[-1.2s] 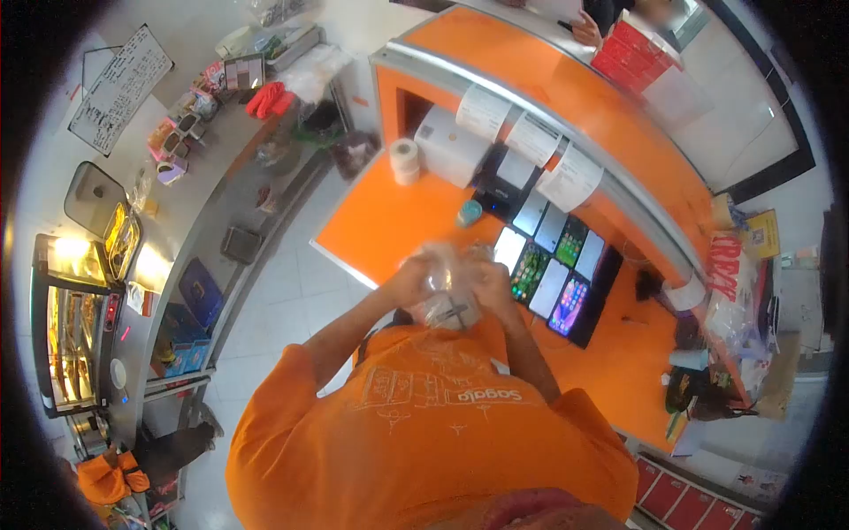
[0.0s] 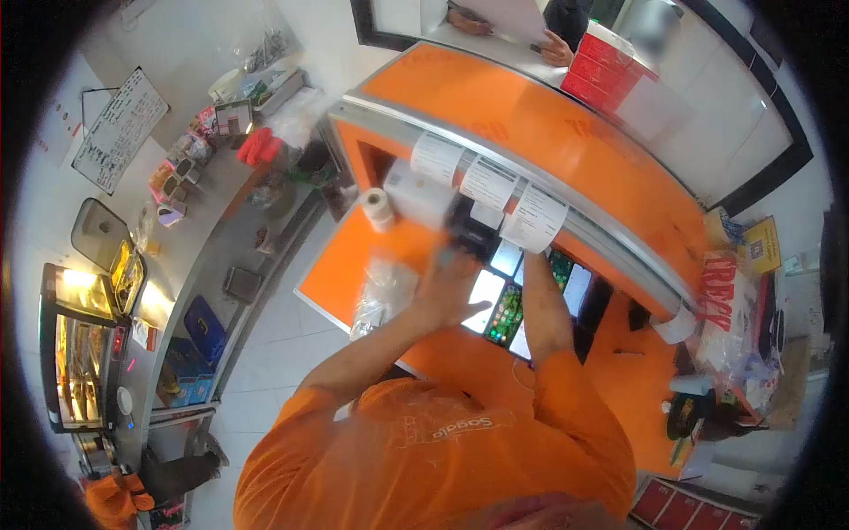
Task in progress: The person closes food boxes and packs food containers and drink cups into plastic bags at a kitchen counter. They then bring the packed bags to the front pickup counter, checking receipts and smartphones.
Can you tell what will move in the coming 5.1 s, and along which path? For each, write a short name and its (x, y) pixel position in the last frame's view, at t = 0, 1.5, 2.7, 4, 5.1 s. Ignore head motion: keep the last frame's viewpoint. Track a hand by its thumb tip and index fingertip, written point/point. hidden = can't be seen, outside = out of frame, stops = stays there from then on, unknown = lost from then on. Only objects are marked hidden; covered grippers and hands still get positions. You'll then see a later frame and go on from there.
white paper receipt: hidden (613, 224) (581, 280) (230, 404) (62, 405)
left hand: (482, 298)/(470, 251) (602, 278)/(623, 250) (599, 287)/(596, 239) unknown
right hand: (513, 219)/(525, 205) (572, 282)/(567, 279) (590, 299)/(579, 291) (229, 406)/(229, 396) (89, 389)/(85, 386)

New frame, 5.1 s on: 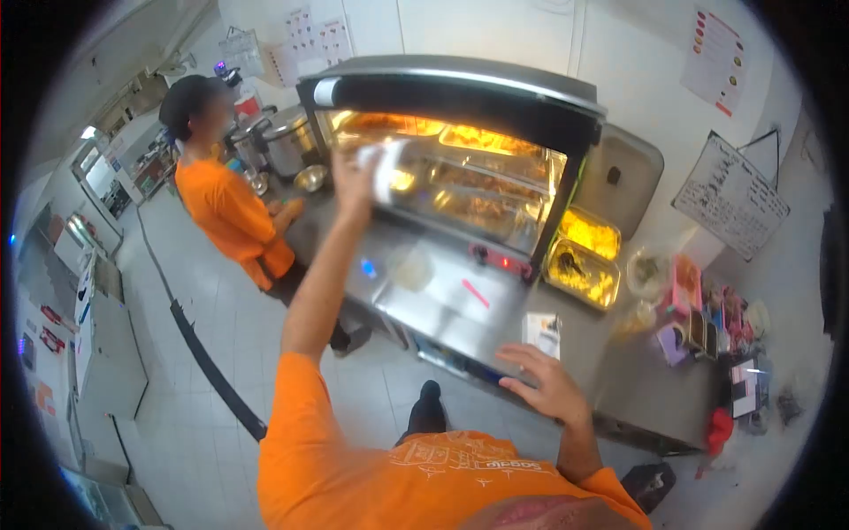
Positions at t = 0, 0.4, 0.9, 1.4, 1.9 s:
white paper receipt: (382, 171) (356, 91) (362, 84) hidden hidden
small white food box: (541, 335) (541, 335) (541, 335) (538, 326) (617, 373)
left hand: (383, 153)/(360, 142) (357, 78)/(355, 78) (372, 91)/(357, 74) (372, 82)/(357, 73) (465, 162)/(446, 143)
right hand: (506, 383)/(503, 355) (483, 257)/(487, 240) (517, 255)/(526, 251) (519, 335)/(558, 314) (607, 375)/(640, 367)

